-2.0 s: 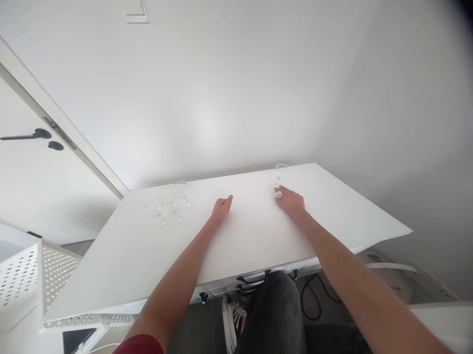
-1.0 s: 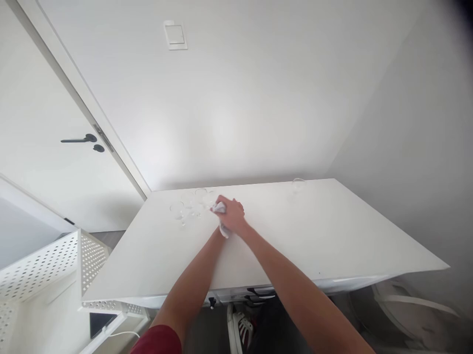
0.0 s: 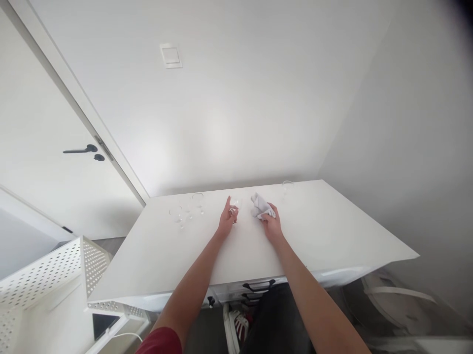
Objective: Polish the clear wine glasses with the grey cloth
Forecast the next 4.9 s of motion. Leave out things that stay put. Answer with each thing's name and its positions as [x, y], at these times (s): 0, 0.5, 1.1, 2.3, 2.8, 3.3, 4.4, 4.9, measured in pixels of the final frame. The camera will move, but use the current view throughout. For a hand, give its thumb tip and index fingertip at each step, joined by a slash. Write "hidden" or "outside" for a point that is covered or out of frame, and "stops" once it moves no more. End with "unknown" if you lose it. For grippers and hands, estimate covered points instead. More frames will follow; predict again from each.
grey cloth: [261, 206] [262, 208] [269, 214] [258, 222] [259, 221] [262, 221] hidden [270, 217]
clear wine glass: [234, 207] [248, 214] [253, 216] [250, 221] [251, 220] [252, 220] [258, 219] [257, 217]
left hand: [238, 211]/[231, 197] [244, 222]/[243, 213] [247, 223]/[247, 215] [240, 212]/[238, 218] [239, 212]/[237, 217] [238, 211]/[236, 217] [243, 212]/[241, 218] [243, 212]/[241, 218]
right hand: [263, 213]/[268, 206] [264, 214]/[269, 204] [272, 217]/[272, 214] [257, 225]/[260, 210] [261, 229]/[262, 209] [263, 229]/[262, 212] unknown

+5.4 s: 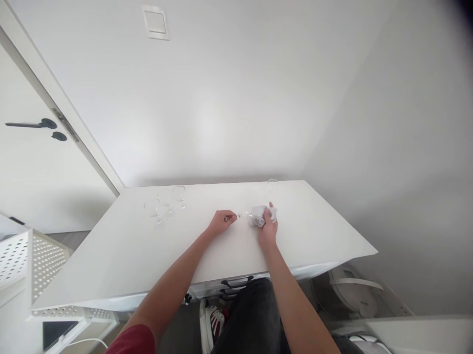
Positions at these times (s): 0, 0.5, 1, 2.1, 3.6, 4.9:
grey cloth: [261, 215] [251, 209] [253, 214] [252, 212] [249, 212] hidden
clear wine glass: [245, 216] [241, 207] [246, 214] [246, 214] [244, 210] [237, 213]
left hand: [235, 217]/[236, 220] [233, 210]/[234, 215] [239, 217]/[238, 224] [239, 219]/[238, 222] [236, 212]/[235, 217] [228, 207]/[234, 204]
right hand: [265, 212]/[269, 206] [261, 211]/[251, 201] [264, 210]/[257, 204] [250, 215]/[253, 207] [262, 211]/[252, 207] unknown

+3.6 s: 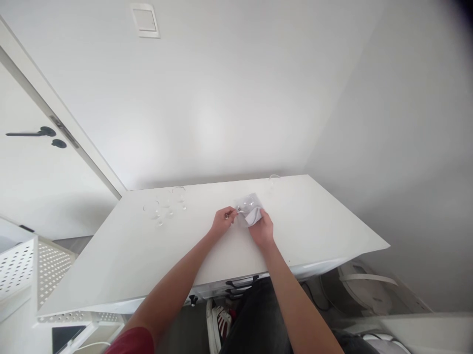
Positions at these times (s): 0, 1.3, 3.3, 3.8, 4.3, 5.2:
clear wine glass: [245, 208] [237, 211] [239, 211] [239, 210] [238, 210] [234, 207]
left hand: [236, 211]/[235, 216] [228, 206]/[234, 202] [239, 220]/[239, 204] [238, 219]/[237, 201] [238, 216]/[236, 201] [225, 204]/[228, 199]

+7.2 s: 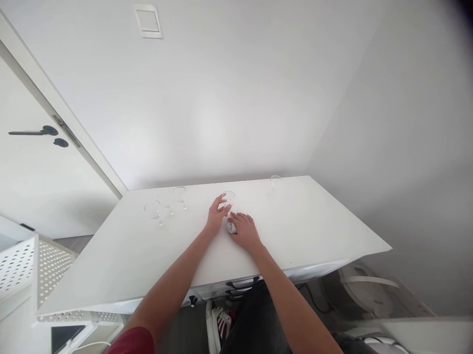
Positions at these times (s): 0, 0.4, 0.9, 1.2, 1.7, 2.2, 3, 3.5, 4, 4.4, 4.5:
grey cloth: [231, 225] [233, 226] [250, 211] [254, 206] [253, 204] [254, 205] [249, 208] [198, 202] [205, 197] [237, 211] [235, 217]
clear wine glass: [228, 203] [231, 203] [258, 191] [262, 188] stops
clear wine glass: [182, 200] [182, 200] [182, 200] [182, 200] [182, 200] [182, 200] [182, 200] [182, 200] [199, 194] [222, 201] [220, 207]
left hand: [230, 205]/[225, 195] [225, 202]/[225, 195] [220, 201]/[225, 204] [220, 201]/[225, 206] [221, 200]/[226, 206] [221, 201]/[226, 206] [223, 202]/[216, 214] unknown
right hand: [233, 231]/[228, 222] [233, 230]/[230, 219] [248, 214]/[252, 205] [251, 209]/[256, 201] [252, 208]/[257, 200] [253, 208]/[257, 200] [251, 210]/[253, 208] [207, 206]/[195, 190] [205, 196]/[203, 193] [235, 200]/[236, 203] [235, 206]/[234, 207]

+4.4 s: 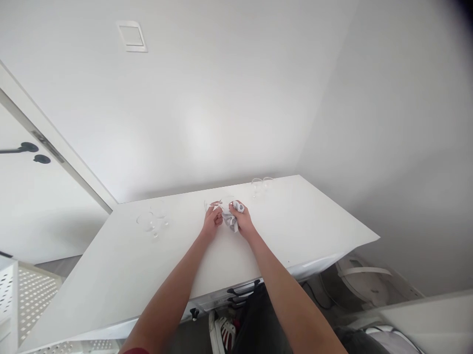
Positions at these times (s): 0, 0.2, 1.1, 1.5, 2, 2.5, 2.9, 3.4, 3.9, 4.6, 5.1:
clear wine glass: [218, 206] [216, 213] [215, 211] [220, 212] [220, 215] [223, 214] [225, 213] stops
left hand: [220, 207]/[222, 204] [217, 204]/[223, 204] [208, 204]/[213, 201] [217, 206]/[223, 205] [217, 207]/[225, 211] [220, 207]/[227, 209] [221, 207]/[228, 206] [223, 208]/[229, 207] [222, 208]/[228, 208] [226, 209]/[232, 205] [224, 208]/[230, 203]
right hand: [230, 205]/[232, 207] [231, 211]/[230, 212] [244, 207]/[247, 210] [250, 204]/[250, 203] [225, 225]/[228, 202] [231, 222]/[233, 201] [237, 217]/[238, 201] [239, 217]/[238, 204] [239, 215]/[236, 206] [244, 209]/[241, 204] [235, 213]/[239, 204]

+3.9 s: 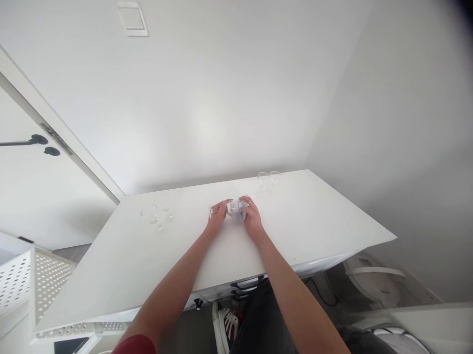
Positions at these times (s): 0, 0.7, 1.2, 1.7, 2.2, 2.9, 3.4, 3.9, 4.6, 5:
grey cloth: [237, 208] [241, 207] [243, 206] [242, 206] [241, 206] [252, 204] [250, 205] [250, 206] [245, 208] [246, 208]
clear wine glass: [229, 208] [231, 209] [231, 207] [231, 207] [231, 208] [242, 203] [243, 209] [234, 200] [242, 206] [237, 202]
left hand: [226, 202]/[232, 202] [230, 203]/[236, 199] [227, 202]/[233, 197] [227, 202]/[234, 199] [229, 203]/[235, 200] [226, 201]/[230, 207] [236, 213]/[238, 220] [232, 208]/[234, 211] [238, 215]/[240, 217] [234, 209]/[235, 212]
right hand: [243, 209]/[240, 201] [248, 203]/[245, 198] [239, 207]/[243, 198] [238, 209]/[242, 201] [238, 209]/[241, 201] [254, 202]/[257, 196] [248, 203]/[255, 198] [262, 200]/[262, 200] [256, 198]/[242, 197] [252, 203]/[248, 201]

